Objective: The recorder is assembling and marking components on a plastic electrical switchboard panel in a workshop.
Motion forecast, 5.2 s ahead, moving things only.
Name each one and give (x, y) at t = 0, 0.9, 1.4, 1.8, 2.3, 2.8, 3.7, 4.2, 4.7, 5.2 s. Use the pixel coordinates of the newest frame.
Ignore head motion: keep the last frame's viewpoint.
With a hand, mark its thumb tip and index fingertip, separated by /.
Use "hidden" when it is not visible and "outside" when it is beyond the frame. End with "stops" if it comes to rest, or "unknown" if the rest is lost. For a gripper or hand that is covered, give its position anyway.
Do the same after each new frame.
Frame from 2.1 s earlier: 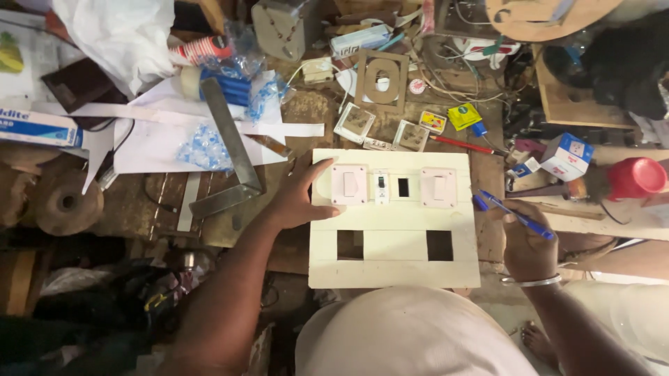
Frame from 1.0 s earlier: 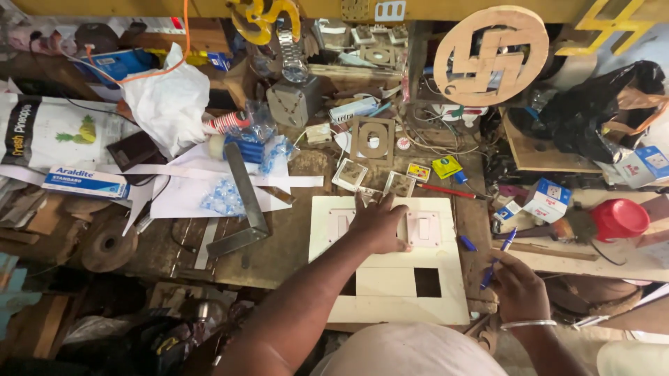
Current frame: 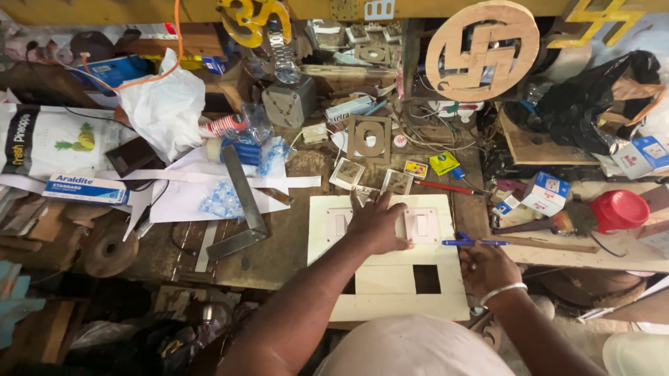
blue ballpoint pen: (474, 242) (470, 244) (469, 237) (464, 220) (469, 238) (459, 228) (426, 236) (422, 233) (441, 208) (423, 206)
right hand: (476, 245)/(477, 241) (473, 245)/(472, 243) (470, 237)/(473, 237) (465, 220)/(468, 221) (470, 239)/(472, 238) (473, 234)/(466, 216) (418, 243)/(419, 237) (417, 243)/(417, 236) (432, 215)/(432, 210) (416, 213)/(415, 207)

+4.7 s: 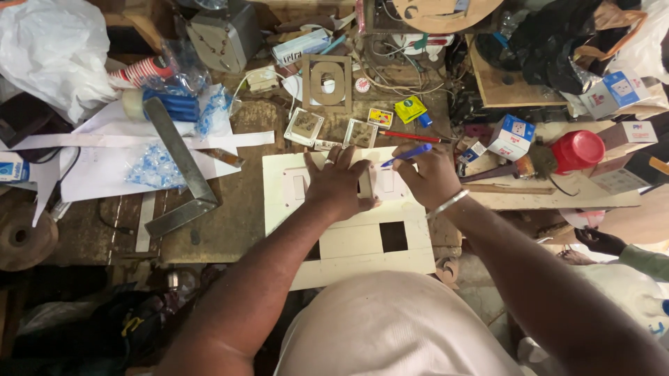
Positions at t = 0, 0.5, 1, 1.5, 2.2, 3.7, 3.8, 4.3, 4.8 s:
blue ballpoint pen: (408, 155) (388, 153) (409, 147) (420, 149) (439, 167) (453, 218) stops
left hand: (375, 206)/(368, 161) (375, 206)/(366, 162) (375, 206)/(367, 161) (375, 206)/(367, 161) (376, 207)/(367, 163) (376, 206)/(367, 162) (375, 207)/(366, 161) (336, 202)/(323, 153) (329, 210)/(320, 169)
right hand: (398, 163)/(398, 157) (381, 161)/(380, 154) (392, 165)/(391, 160) (411, 158)/(413, 154) (432, 172)/(426, 171) (439, 224)/(444, 208) (437, 225)/(445, 208) stops

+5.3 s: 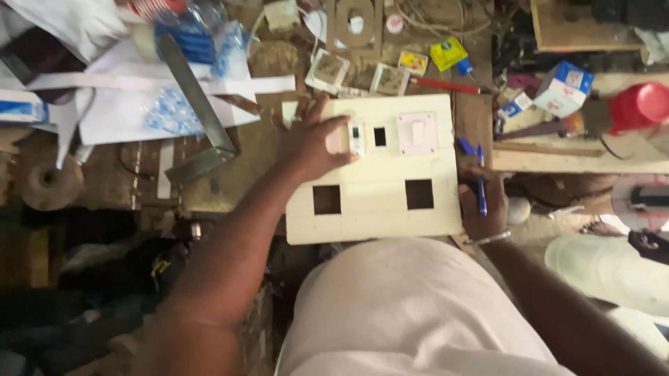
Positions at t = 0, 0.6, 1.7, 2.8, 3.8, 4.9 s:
blue ballpoint pen: (481, 182) (485, 183) (387, 112) (384, 132) (430, 148) (498, 177)
left hand: (354, 162)/(347, 117) (356, 167)/(349, 124) (356, 168)/(348, 125) (356, 168)/(347, 124) (357, 167)/(349, 125) (357, 90)/(357, 89)
right hand: (464, 187)/(475, 169) (464, 191)/(477, 174) (374, 121)/(375, 112) (370, 139)/(373, 136) (402, 157)/(399, 152) (480, 184)/(493, 168)

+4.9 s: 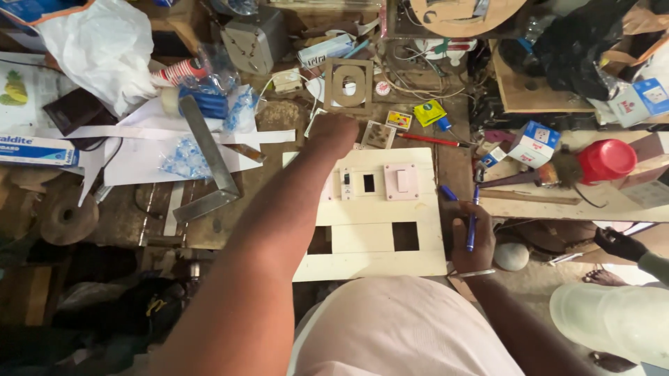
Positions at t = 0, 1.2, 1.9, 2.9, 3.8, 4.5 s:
blue ballpoint pen: (474, 214) (403, 192) (398, 215) (377, 181) (435, 183) (465, 216)
white indicator module with red lens: hidden (366, 199) (365, 196) (364, 188) (360, 182) (364, 182)
left hand: (344, 136)/(345, 135) (363, 188)/(371, 197) (379, 207)/(375, 201) (362, 222)/(346, 195) (361, 205)/(351, 163) (362, 204)/(358, 170)
right hand: (458, 221)/(469, 206) (386, 208)/(403, 176) (379, 221)/(390, 204) (363, 214)/(365, 173) (410, 199)/(423, 174) (443, 222)/(464, 202)

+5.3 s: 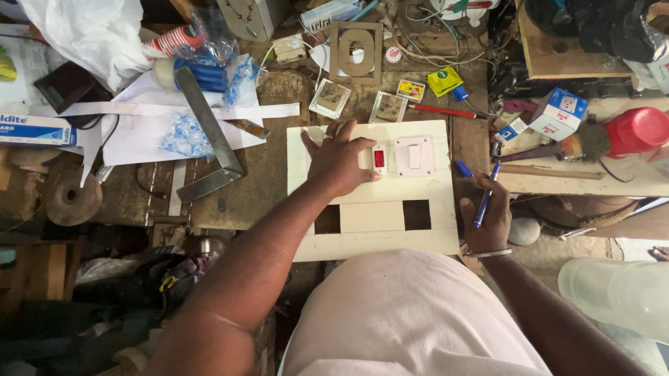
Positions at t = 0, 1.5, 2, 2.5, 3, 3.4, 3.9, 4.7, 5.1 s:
blue ballpoint pen: (486, 195) (406, 135) (397, 135) (388, 134) (403, 144) (399, 161) (387, 175) (487, 199) (482, 199)
left hand: (376, 181)/(372, 144) (375, 184)/(369, 146) (375, 184)/(369, 147) (374, 184)/(369, 148) (375, 184)/(368, 149) (376, 183)/(369, 148) (374, 184)/(370, 148) (373, 181)/(368, 145) (372, 185)/(381, 155)
right hand: (464, 200)/(486, 182) (390, 143)/(393, 140) (386, 144)/(386, 142) (380, 148)/(380, 142) (387, 154)/(387, 148) (387, 171)/(387, 166) (384, 180)/(382, 173) (473, 193)/(477, 184) (468, 196)/(476, 183)

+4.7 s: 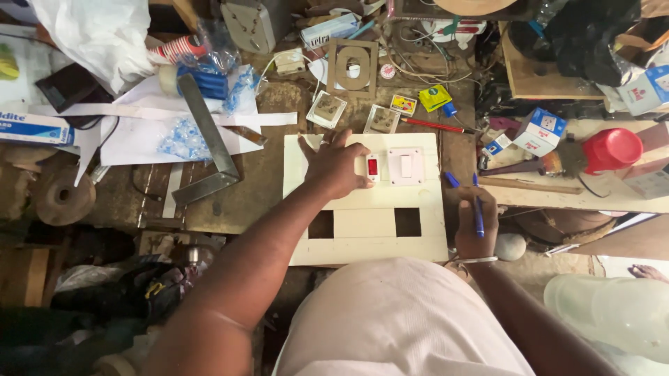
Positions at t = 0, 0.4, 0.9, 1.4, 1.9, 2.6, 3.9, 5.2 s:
blue ballpoint pen: (478, 207) (473, 207) (470, 206) (467, 208) (469, 209) (467, 209) (462, 211) (456, 214)
white indicator module with red lens: (372, 167) (372, 173) (342, 139) (239, 147) stops
narrow white fuse module: hidden hidden (343, 164) (343, 164) (346, 159) (348, 162) (230, 120) (230, 120)
square pale pink switch: hidden (319, 169) (319, 169) (319, 169) (319, 169) (319, 169) (319, 164) (259, 94)
left hand: (369, 189)/(365, 154) (368, 193)/(377, 164) (341, 153)/(346, 137) (333, 166)/(334, 139) (350, 182)/(354, 165) (345, 179)/(342, 170) (318, 189)/(330, 160) (397, 195)/(413, 160)
right hand: (465, 201)/(469, 193) (459, 205)/(467, 192) (455, 206)/(464, 192) (453, 207)/(462, 193) (454, 208)/(464, 194) (453, 208)/(462, 194) (449, 211)/(460, 196) (442, 213)/(453, 196)

